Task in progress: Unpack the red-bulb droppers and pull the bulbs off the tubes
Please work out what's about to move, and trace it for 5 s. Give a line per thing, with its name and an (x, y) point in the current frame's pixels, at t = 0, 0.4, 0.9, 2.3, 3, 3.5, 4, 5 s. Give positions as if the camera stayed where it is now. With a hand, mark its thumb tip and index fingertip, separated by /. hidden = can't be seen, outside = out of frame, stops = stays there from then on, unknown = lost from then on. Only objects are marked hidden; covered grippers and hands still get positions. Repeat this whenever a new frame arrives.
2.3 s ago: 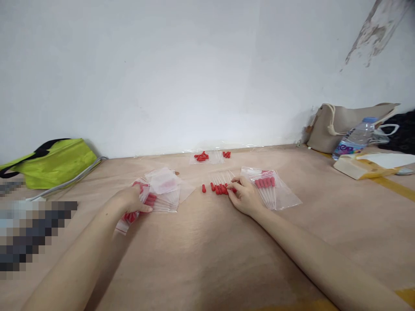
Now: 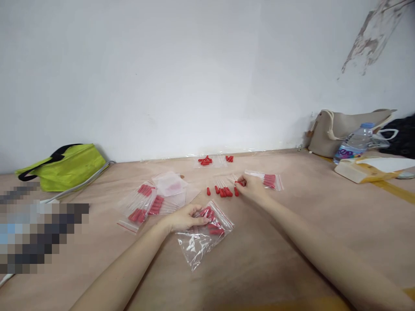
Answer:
clear zip bag: (204, 233) (208, 233) (213, 228) (211, 231) (213, 232) (212, 233) (211, 230) (216, 222)
left hand: (211, 221)/(213, 219) (212, 218)/(211, 222) (221, 210)/(226, 204) (222, 210)/(223, 216) (226, 213)/(221, 217) (226, 215)/(226, 217) (224, 216)/(222, 221) (214, 227)/(215, 208)
right hand: (238, 183)/(238, 184) (231, 202)/(233, 208) (228, 220)/(227, 210) (234, 222)/(225, 217) (233, 217)/(230, 219) (235, 218)/(236, 224) (234, 221)/(235, 225) (229, 226)/(225, 219)

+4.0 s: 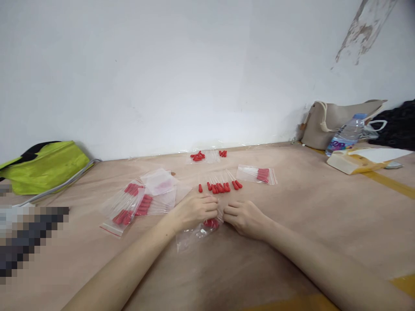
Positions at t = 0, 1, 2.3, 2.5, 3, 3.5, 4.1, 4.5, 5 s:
clear zip bag: (200, 231) (206, 221) stops
bunch of red-bulb droppers: hidden hidden (220, 214) (223, 211) (228, 209) (255, 175) (232, 178) (231, 180) (230, 176)
left hand: (216, 214)/(213, 219) (205, 227)/(206, 206) (207, 222)/(207, 211) stops
right hand: (226, 219)/(227, 223) (221, 224)/(216, 217) (218, 219)/(213, 214) (223, 215)/(220, 212) (229, 213)/(228, 206) (259, 173)/(260, 173) (232, 179)/(227, 178) (228, 181)/(228, 180) (228, 177)/(229, 175)

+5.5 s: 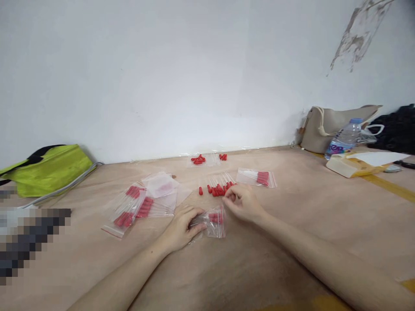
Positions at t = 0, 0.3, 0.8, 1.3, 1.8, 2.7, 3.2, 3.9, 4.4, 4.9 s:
clear zip bag: (207, 223) (208, 222) (208, 225) (211, 228) hidden hidden (212, 227) (205, 229) (162, 184) (178, 182)
clear zip bag: (257, 178) (257, 178) (257, 178) (257, 178) (257, 178) (257, 178) (257, 178) (257, 178) (257, 177) (268, 160)
bunch of red-bulb droppers: (211, 218) (213, 216) (217, 219) (247, 197) (246, 175) (233, 182) (231, 183) hidden hidden hidden
left hand: (206, 225)/(208, 214) (206, 226)/(208, 210) (206, 230)/(209, 211) (205, 238)/(212, 214) unknown
right hand: (225, 198)/(226, 201) (220, 221)/(219, 219) (221, 226)/(220, 220) (253, 196)/(252, 191) (244, 177)/(244, 175) (229, 188)/(230, 184) (219, 216)/(230, 213) (224, 195)/(228, 196) (259, 179)/(266, 173) (275, 161)/(280, 161)

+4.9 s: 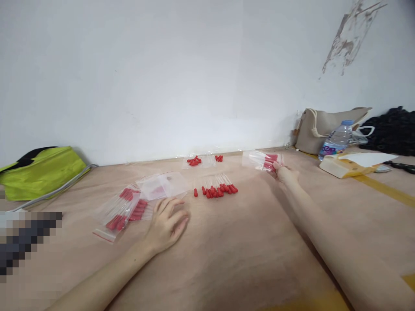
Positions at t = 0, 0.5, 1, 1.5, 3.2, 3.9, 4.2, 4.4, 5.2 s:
clear zip bag: (263, 162) (202, 238) (195, 253) (194, 255) (188, 247) (199, 245) (204, 237) (204, 232) (202, 235)
left hand: (183, 217)/(187, 214) (189, 204)/(193, 202) (208, 215)/(217, 213) (209, 222)/(215, 225) (207, 220)/(205, 227) (207, 244)/(211, 218) (202, 245)/(209, 222) (202, 235)/(209, 220) (202, 238)/(205, 224)
right hand: (270, 162)/(274, 163) (211, 213)/(214, 214) (215, 227)/(215, 215) (214, 233)/(218, 218) (222, 231)/(217, 236) (218, 230)/(208, 234) (219, 244)/(210, 229) (219, 241)/(214, 224) (218, 235)/(218, 229)

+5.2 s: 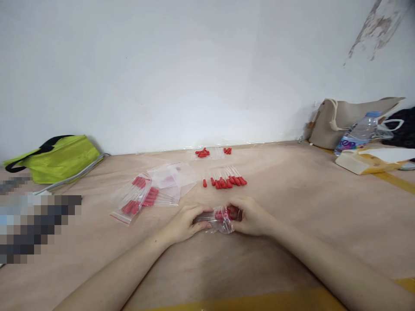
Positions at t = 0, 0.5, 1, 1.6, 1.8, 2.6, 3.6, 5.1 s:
clear zip bag: (214, 220) (214, 220) (213, 219) (207, 224) (208, 224) (208, 223) (209, 221) (171, 178)
bunch of red-bulb droppers: (222, 213) (228, 211) (231, 205) (224, 166) (209, 174) (208, 179) stops
red-bulb dropper: hidden hidden hidden (211, 215) (211, 215) (211, 214) (250, 170) (241, 177)
left hand: (212, 225)/(214, 212) (211, 223)/(213, 210) (209, 224)/(211, 209) (205, 235)/(212, 210) (205, 234)/(212, 211) (205, 228)/(212, 211) (202, 221)/(215, 212) (178, 173)/(165, 168)
right hand: (228, 222)/(228, 218) (229, 219)/(226, 211) (237, 199)/(238, 198) (223, 169)/(222, 167) (210, 176)/(206, 177) (228, 196)/(225, 195) (260, 168)/(260, 168) (249, 187)/(248, 188)

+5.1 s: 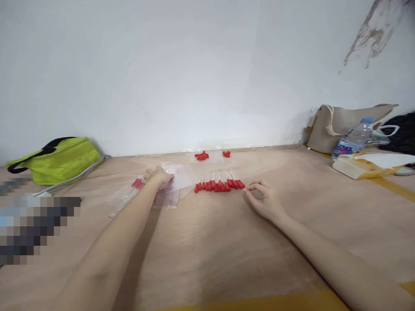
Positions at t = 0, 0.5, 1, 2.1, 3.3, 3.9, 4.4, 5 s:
clear zip bag of red-bulb droppers: (163, 200) (163, 200) (163, 200) (162, 197) (213, 225) (209, 230) (210, 233) (207, 234)
stack of empty zip bags: (168, 180) (176, 175) (184, 180) (270, 178) (276, 179) stops
left hand: (177, 175)/(165, 170) (183, 174)/(168, 161) (184, 177)/(180, 175) (172, 185)/(171, 186) (196, 241)/(197, 247) (220, 218)/(232, 216) (224, 217)/(224, 223) (216, 214)/(219, 221)
right hand: (247, 190)/(246, 191) (245, 194)/(243, 195) (228, 192)/(226, 188) (267, 171)/(275, 167) (230, 223)/(231, 217) (225, 226)/(234, 230) (224, 224)/(234, 227) (231, 222)/(227, 225)

